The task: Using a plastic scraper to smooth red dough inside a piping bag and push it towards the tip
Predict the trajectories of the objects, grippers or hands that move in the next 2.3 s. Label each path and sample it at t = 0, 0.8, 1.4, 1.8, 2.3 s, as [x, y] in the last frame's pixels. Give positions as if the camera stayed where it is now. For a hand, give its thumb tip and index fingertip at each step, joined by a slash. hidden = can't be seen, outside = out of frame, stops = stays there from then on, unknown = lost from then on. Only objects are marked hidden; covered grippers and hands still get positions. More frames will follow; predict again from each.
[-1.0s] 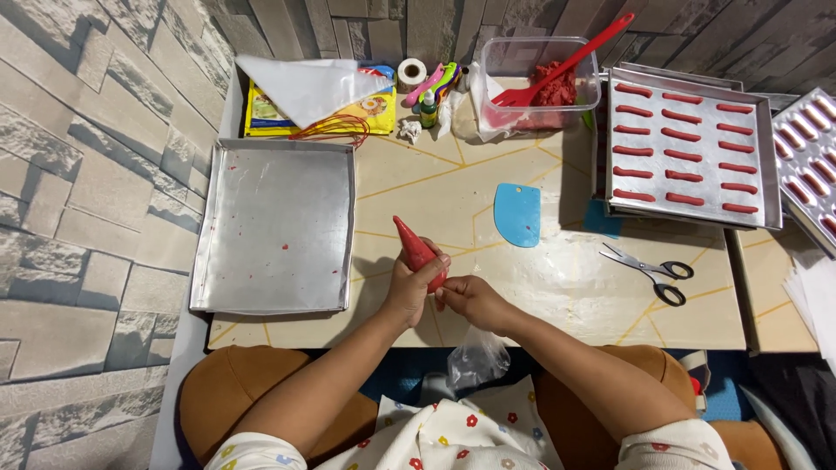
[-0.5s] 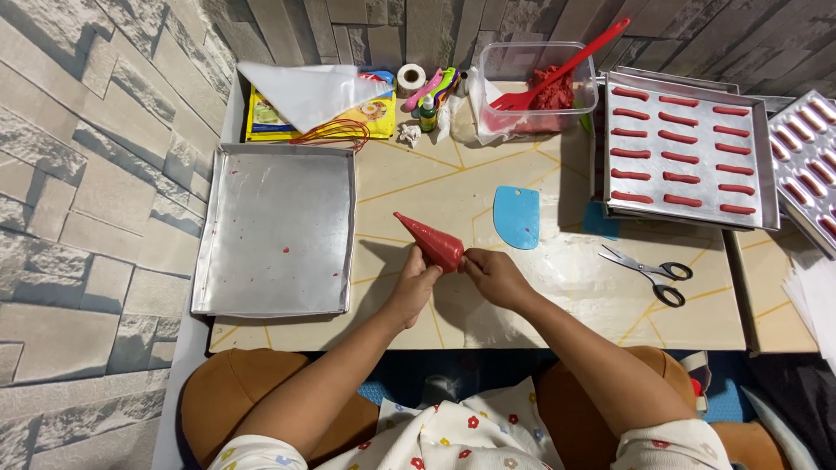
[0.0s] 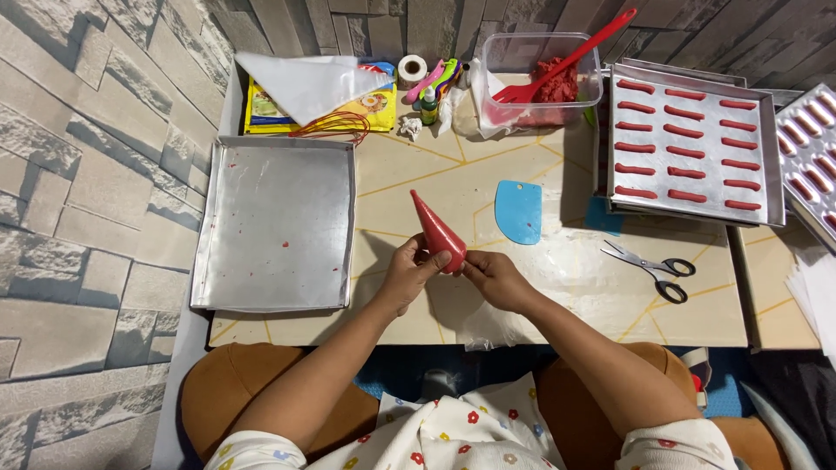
piping bag of red dough: [441, 239] [437, 242] [436, 248] [452, 267] [461, 249]
left hand: [452, 253]/[442, 236] [458, 270]/[438, 231] [456, 258]/[442, 232] [466, 268]/[454, 269] [447, 269]/[452, 270]
right hand: [456, 258]/[458, 277] [470, 262]/[470, 264] [465, 277]/[464, 281] [468, 287]/[452, 267] [438, 265]/[445, 250]

